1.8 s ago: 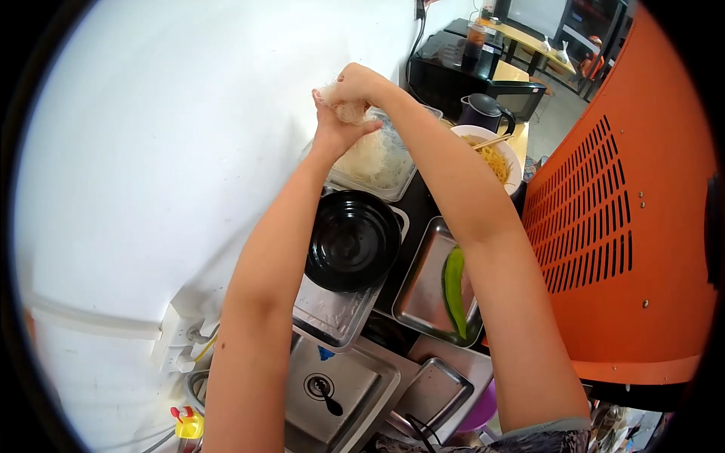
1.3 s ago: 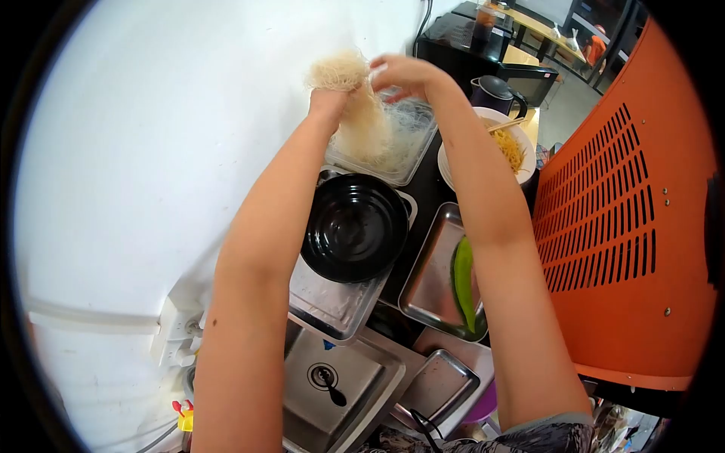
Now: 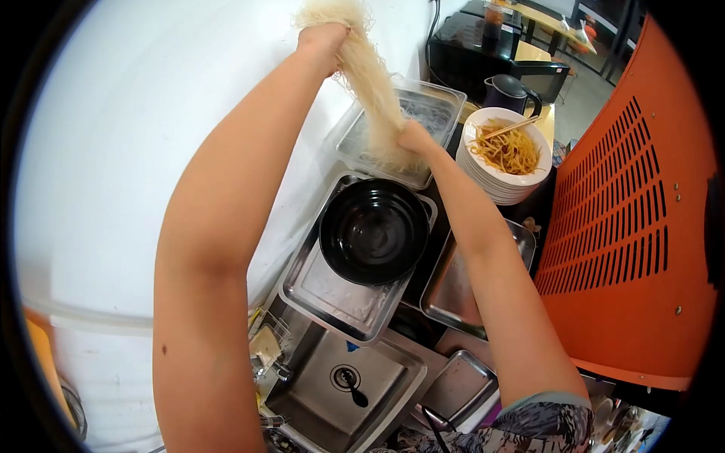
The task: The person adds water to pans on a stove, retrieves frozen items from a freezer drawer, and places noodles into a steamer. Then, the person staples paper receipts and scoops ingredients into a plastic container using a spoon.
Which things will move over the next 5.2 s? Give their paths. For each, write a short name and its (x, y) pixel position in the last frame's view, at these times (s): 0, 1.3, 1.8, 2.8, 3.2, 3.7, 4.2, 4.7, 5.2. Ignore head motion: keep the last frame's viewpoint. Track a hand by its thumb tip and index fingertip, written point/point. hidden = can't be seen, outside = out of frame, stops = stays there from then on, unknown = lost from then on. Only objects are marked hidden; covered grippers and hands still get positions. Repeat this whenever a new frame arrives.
bunch of white rice noodles: (357, 59) (350, 53) (355, 43) (340, 33) (352, 66) (384, 238) (382, 239) (394, 231) (398, 241)
left hand: (352, 30)/(347, 33) outside outside outside (326, 16)/(339, 25) (380, 246)/(365, 217) (359, 200)/(346, 187) (393, 184)/(382, 173) (382, 214)/(379, 211)
right hand: (396, 135)/(394, 130) (388, 134)/(390, 122) (398, 142)/(403, 136) (385, 129)/(392, 128) (396, 133)/(400, 128) (381, 156)/(342, 136) (383, 164)/(373, 161) (385, 125)/(382, 123) (403, 79)/(399, 81)

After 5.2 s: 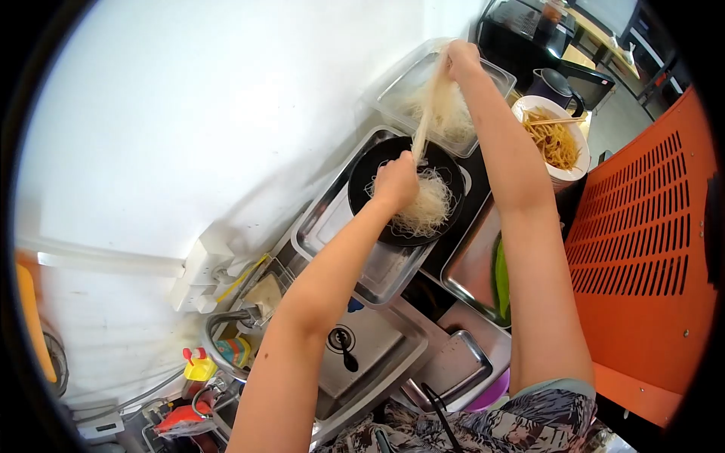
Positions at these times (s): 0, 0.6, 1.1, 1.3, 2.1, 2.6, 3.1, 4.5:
bunch of white rice noodles: (421, 202) (416, 203) (412, 204) (418, 206) (406, 209) (406, 209) (406, 209) outside
black bowl: (407, 191) (407, 191) (407, 191) (407, 191) (407, 191) (407, 191) (407, 191) (360, 437)
left hand: (410, 172)/(406, 168) (403, 189)/(406, 180) (406, 165)/(398, 169) (413, 173)/(406, 174) (413, 187)/(412, 163) (362, 190)/(354, 186) (392, 172)/(394, 158) outside/(338, 426)
right hand: (452, 45)/(446, 46) (448, 87)/(436, 72) (419, 105)/(412, 108) (426, 87)/(417, 92) (433, 95)/(431, 93) (435, 130)/(430, 127) (435, 102)/(435, 97) (459, 378)/(448, 336)

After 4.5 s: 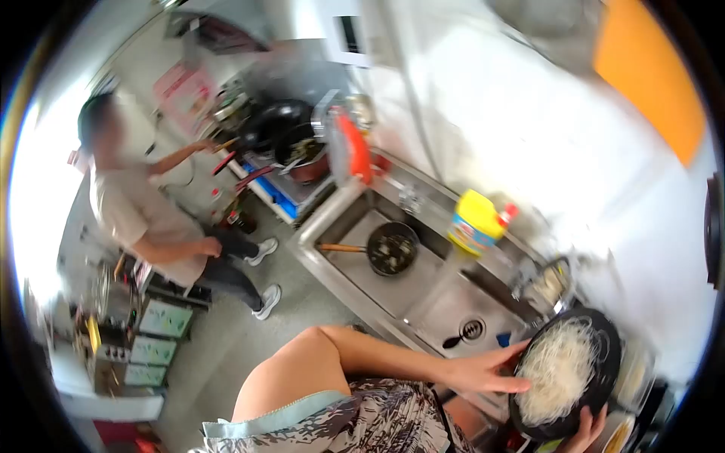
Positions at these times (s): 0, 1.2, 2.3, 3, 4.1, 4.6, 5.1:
bunch of white rice noodles: (557, 370) (261, 287) (178, 291) (186, 320) (143, 351) (119, 379) (127, 386)
black bowl: (565, 375) (282, 286) (192, 298) (199, 319) (151, 347) (129, 373) (134, 385)
left hand: (517, 391)/(529, 351) (255, 310)/(271, 301) (178, 327)/(191, 316) (195, 352)/(204, 336) (148, 375)/(153, 362) (131, 395)/(135, 383) (135, 403)/(140, 391)
right hand: (579, 417)/(592, 402) (323, 281)/(320, 273) (212, 280)/(222, 284) (216, 290)/(225, 289) (144, 322)/(140, 313) (140, 379)/(127, 380) (132, 380)/(132, 377)

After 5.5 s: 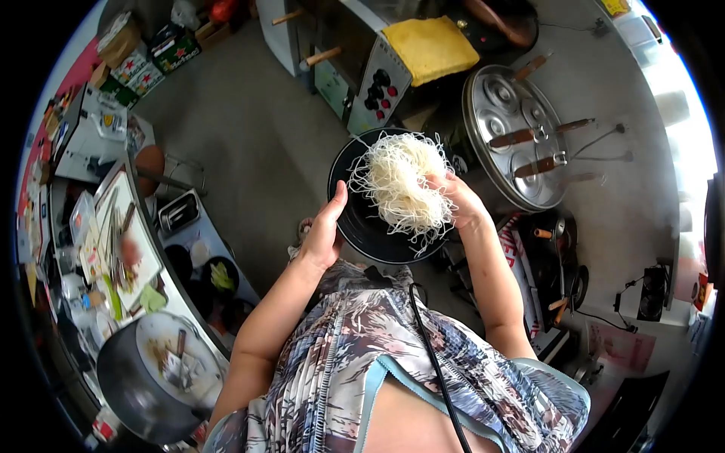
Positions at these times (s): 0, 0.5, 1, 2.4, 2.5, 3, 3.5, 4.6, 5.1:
bunch of white rice noodles: (404, 183) (453, 165) (477, 166) (404, 156) (404, 158) (412, 158) (390, 159) (390, 147) (367, 122)
black bowl: (392, 196) (450, 173) (475, 164) (402, 148) (402, 149) (414, 151) (391, 163) (393, 138) (369, 115)
small round steel lid: (495, 125) (495, 125) (495, 125) (495, 125) (495, 125) (495, 125) hidden (476, 143) (465, 97)
left hand: (338, 182)/(365, 182) (399, 155)/(418, 163) (406, 141)/(437, 153) (335, 133)/(369, 134) (344, 134)/(378, 135) (356, 134)/(388, 138) (337, 147)/(365, 149) (334, 124)/(351, 123) (319, 105)/(333, 107)
right hand: (424, 181)/(411, 169) (466, 175)/(451, 148) (498, 194)/(500, 154) (511, 151)/(521, 119) (467, 144)/(465, 121) (470, 156)/(464, 124) (406, 159)/(395, 135) (473, 137)/(471, 136) (464, 101)/(469, 100)

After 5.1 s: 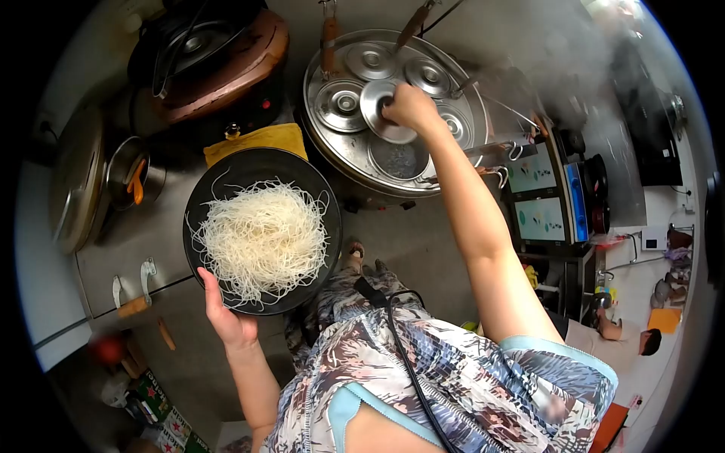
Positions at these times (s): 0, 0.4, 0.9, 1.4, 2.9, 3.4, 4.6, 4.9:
bunch of white rice noodles: (263, 242) (273, 232) (299, 189) (327, 154) hidden hidden hidden hidden
black bowl: (262, 231) (273, 222) (299, 179) (328, 144) (307, 71) (340, 65) (96, 211) (319, 370)
small round steel lid: (387, 111) (374, 85) (411, 76) (411, 76) (411, 76) (411, 76) (411, 76) hidden
noodle strainer basket with wooden handle: (401, 156) (401, 156) (401, 156) (400, 147) (329, 160) (329, 160) (329, 160) hidden
left hand: (200, 271)/(220, 244) (200, 267)/(223, 237) (223, 209)/(249, 186) (250, 156)/(278, 140) (316, 45)/(261, 34) (303, 21)/(285, 40) (41, 249)/(70, 202) (248, 399)/(276, 354)
right hand: (389, 115)/(396, 106) (381, 82)/(382, 77) (476, 176)/(487, 171) (503, 150)/(506, 154) (416, 196)/(422, 177) (391, 158)/(390, 142) (316, 362)/(319, 348) (411, 395)/(413, 395)

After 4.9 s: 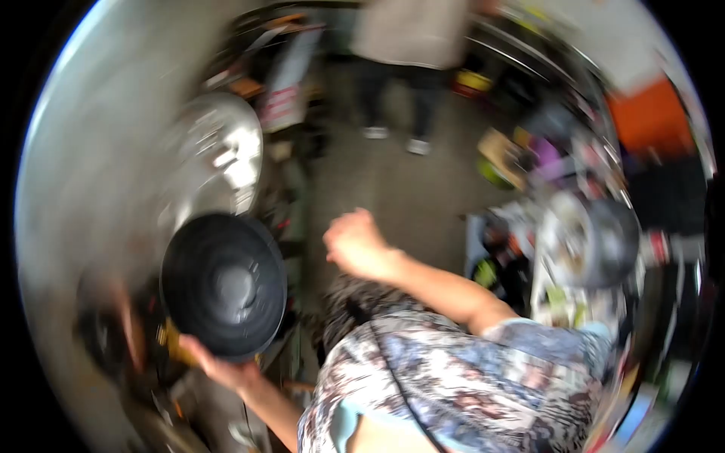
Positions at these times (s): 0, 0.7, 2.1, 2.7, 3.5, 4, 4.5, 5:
black bowl: (223, 285) (621, 166) (615, 67) (614, 54) (583, 25) (594, 36) hidden hidden
left hand: (184, 333)/(198, 301) (624, 152)/(608, 155) (572, 59)/(568, 59) (579, 47)/(578, 47) (562, 23)/(560, 24) (577, 37)/(574, 37) (606, 71)/(603, 71) (631, 144)/(629, 148)
right hand: (336, 252)/(343, 250) (629, 183)/(622, 182) (619, 72)/(617, 72) (617, 57)/(616, 58) (584, 27)/(584, 28) (595, 38)/(595, 39) (612, 77)/(611, 79) (601, 129)/(598, 128)

